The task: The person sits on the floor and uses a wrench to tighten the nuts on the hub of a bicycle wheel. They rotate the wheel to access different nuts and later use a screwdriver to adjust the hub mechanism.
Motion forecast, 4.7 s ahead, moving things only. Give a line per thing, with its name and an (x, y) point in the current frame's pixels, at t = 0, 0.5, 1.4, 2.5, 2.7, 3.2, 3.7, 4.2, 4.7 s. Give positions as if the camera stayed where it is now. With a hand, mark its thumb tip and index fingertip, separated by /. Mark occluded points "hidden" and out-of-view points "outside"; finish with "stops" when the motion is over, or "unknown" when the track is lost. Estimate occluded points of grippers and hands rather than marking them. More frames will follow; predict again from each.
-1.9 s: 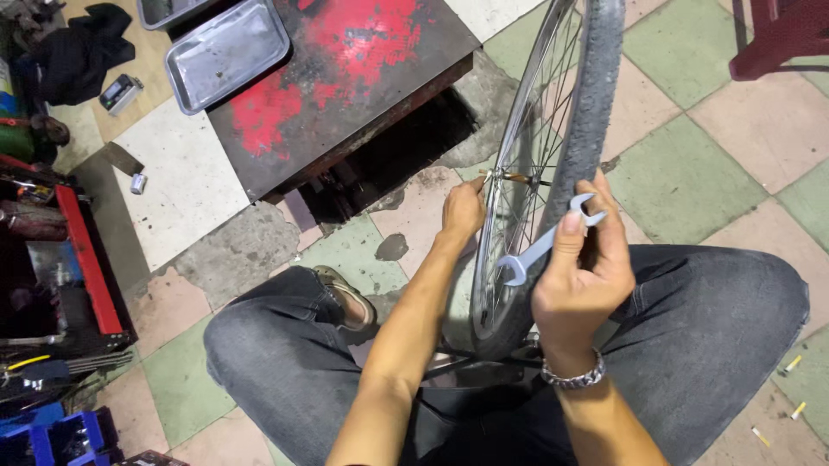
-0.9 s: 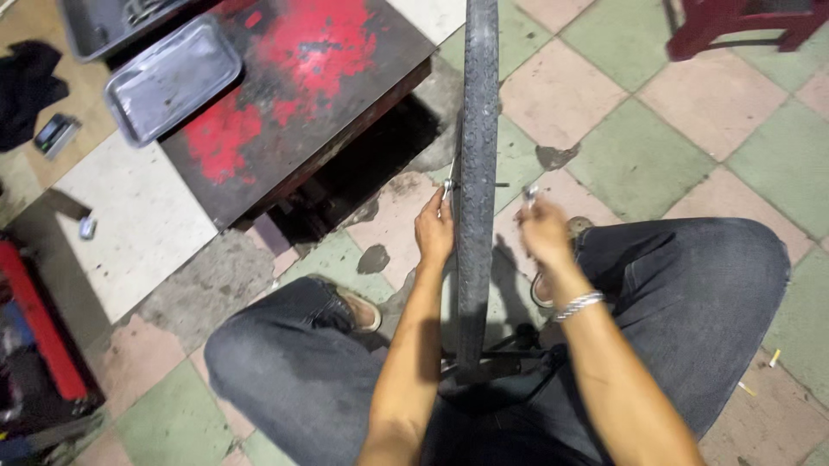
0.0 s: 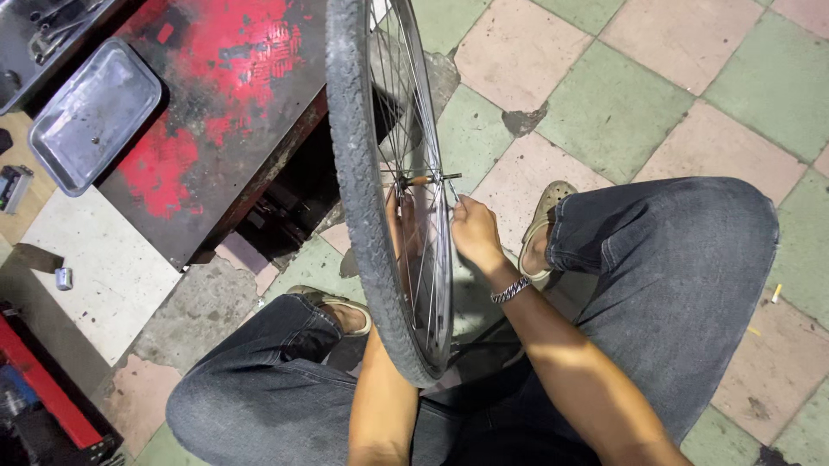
bicycle wheel: (402, 181) (399, 186) (390, 195) (385, 194) (386, 196) (390, 198) (399, 192) (393, 198) (391, 196)
double open-end wrench: (455, 197) (440, 196) (460, 190) (433, 211) (431, 213) (455, 186) (488, 165) (455, 187) (455, 185)
right hand: (460, 204)/(456, 197) (445, 209)/(444, 211) (453, 187)/(451, 180) (440, 212)/(436, 227) (440, 208)/(434, 218) (446, 165)/(454, 171) (471, 153)/(466, 161) (438, 191)/(442, 203) (442, 197)/(438, 188)

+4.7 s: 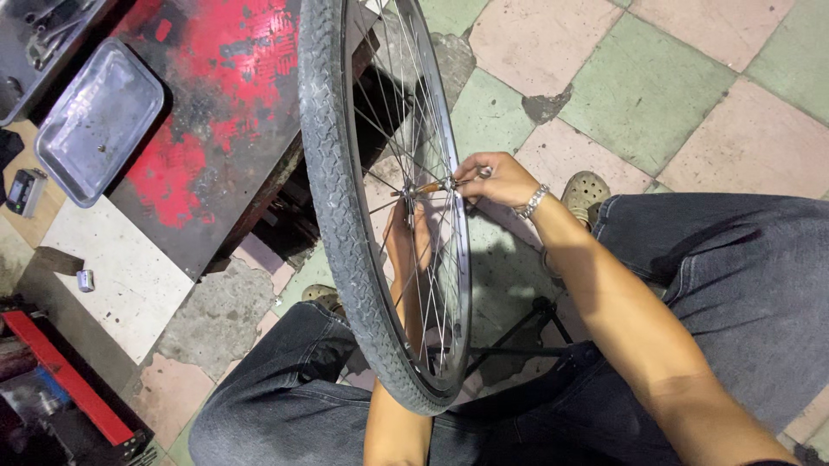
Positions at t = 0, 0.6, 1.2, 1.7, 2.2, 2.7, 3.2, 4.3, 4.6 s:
bicycle wheel: (405, 189) (405, 190) (405, 190) (406, 192) (408, 192) (403, 193) (404, 192) (428, 187) (445, 181)
double open-end wrench: (477, 175) (475, 175) (473, 175) (478, 176) (482, 176) (486, 174) (478, 191) (460, 196) hidden
combination wrench: (409, 211) (412, 213) (411, 213) (411, 213) (413, 214) (408, 215) (408, 214) (350, 212) (337, 212)
left hand: (418, 202)/(415, 196) (418, 203)/(414, 193) (419, 204)/(415, 197) (419, 205)/(415, 198) (419, 205)/(416, 199) (418, 205)/(414, 200) (414, 205)/(415, 196) (399, 216)/(395, 201) (352, 210)/(351, 204)
right hand: (462, 188)/(457, 178) (455, 176)/(454, 166) (452, 179)/(449, 161) (455, 179)/(451, 158) (458, 182)/(454, 157) (461, 183)/(456, 157) (469, 170)/(469, 168) (455, 204)/(456, 185) (460, 198)/(458, 184)

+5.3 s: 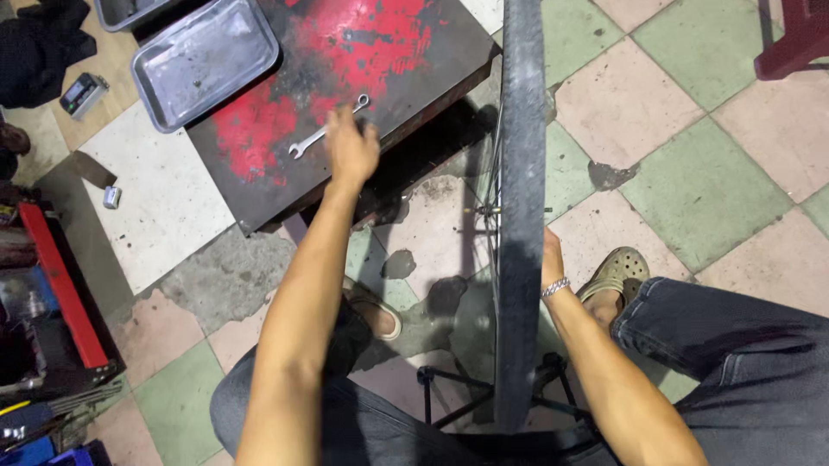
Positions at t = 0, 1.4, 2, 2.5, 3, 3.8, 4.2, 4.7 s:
bicycle wheel: (518, 210) (426, 256) (436, 266) (442, 266) (439, 251) (443, 261) stops
double open-end wrench: hidden hidden hidden (442, 46) (385, 72) stops
left hand: (371, 130)/(357, 111) (427, 257)/(440, 250) (443, 275)/(452, 262) (452, 282)/(460, 267) (451, 272)/(447, 257) (447, 260)/(455, 249) (446, 263)/(452, 251) (448, 267)/(451, 253)
right hand: (521, 235)/(518, 227) (430, 266)/(452, 219) (441, 302)/(460, 235) (394, 76)/(375, 60) (379, 110)/(392, 104) (438, 259)/(426, 239) (432, 260)/(431, 243) (433, 255)/(433, 245)

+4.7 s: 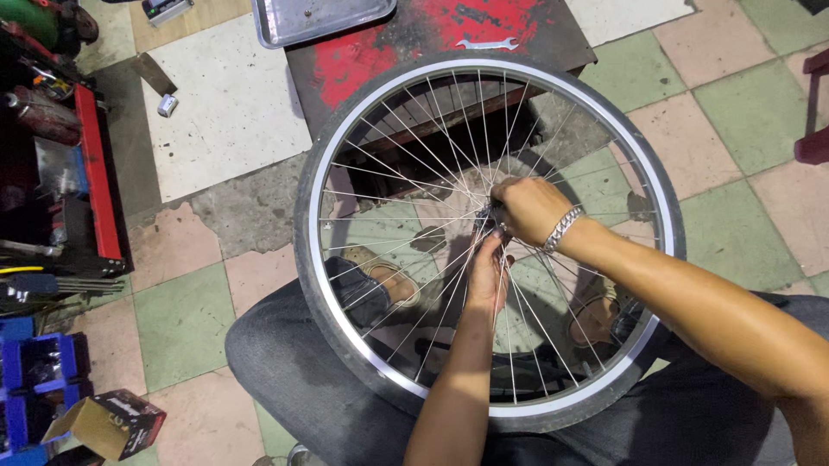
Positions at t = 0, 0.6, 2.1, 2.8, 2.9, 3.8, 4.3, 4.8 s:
right hand: (500, 213)/(501, 204) (499, 217)/(501, 205) (498, 232)/(496, 214) (502, 221)/(505, 204) (500, 220)/(508, 207) (509, 194)/(502, 183) (522, 186)/(508, 174) (496, 181)/(506, 198)

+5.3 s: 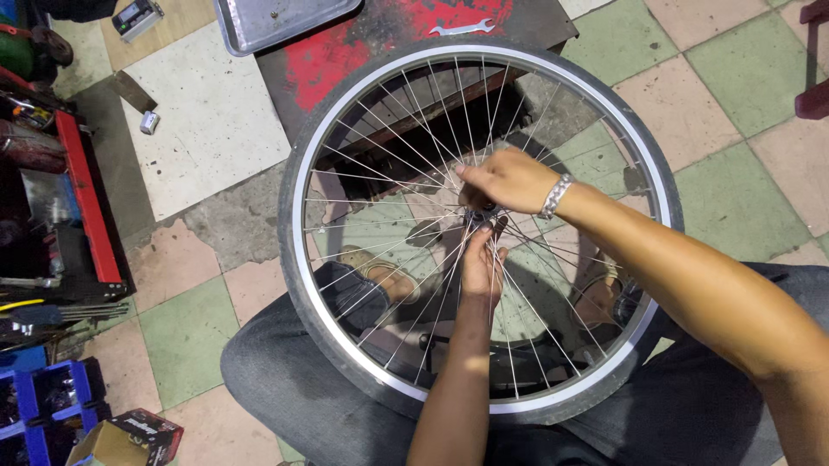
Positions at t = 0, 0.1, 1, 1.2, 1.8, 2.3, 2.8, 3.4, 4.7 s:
right hand: (460, 171)/(485, 197) (462, 165)/(485, 190) (483, 212)/(496, 198) (483, 204)/(497, 193) (483, 201)/(490, 190) (486, 202)/(494, 192) (484, 201)/(497, 194) (470, 185)/(495, 197) (467, 177)/(504, 202)

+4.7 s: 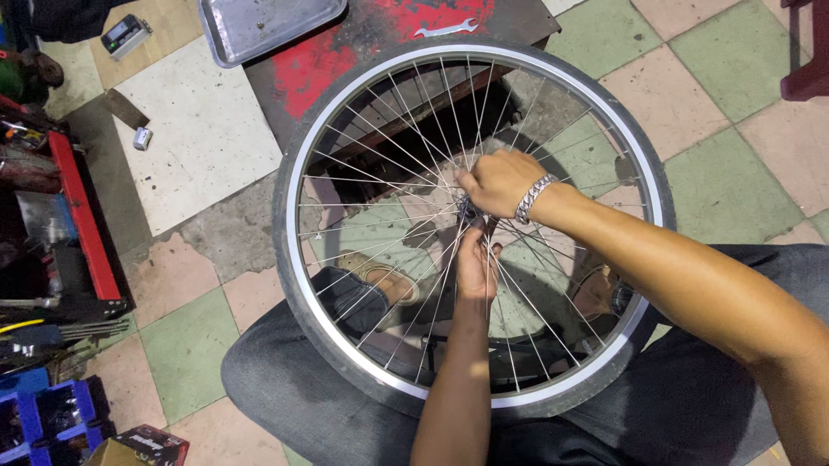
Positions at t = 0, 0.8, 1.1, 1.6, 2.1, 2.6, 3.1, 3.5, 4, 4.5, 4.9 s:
right hand: (454, 173)/(493, 197) (488, 207)/(484, 157) (486, 212)/(480, 167) (486, 208)/(480, 167) (482, 210)/(482, 161) (482, 204)/(485, 157) (492, 186)/(490, 150) (488, 199)/(483, 156) (478, 214)/(483, 158) (479, 210)/(484, 159) (481, 205)/(482, 156)

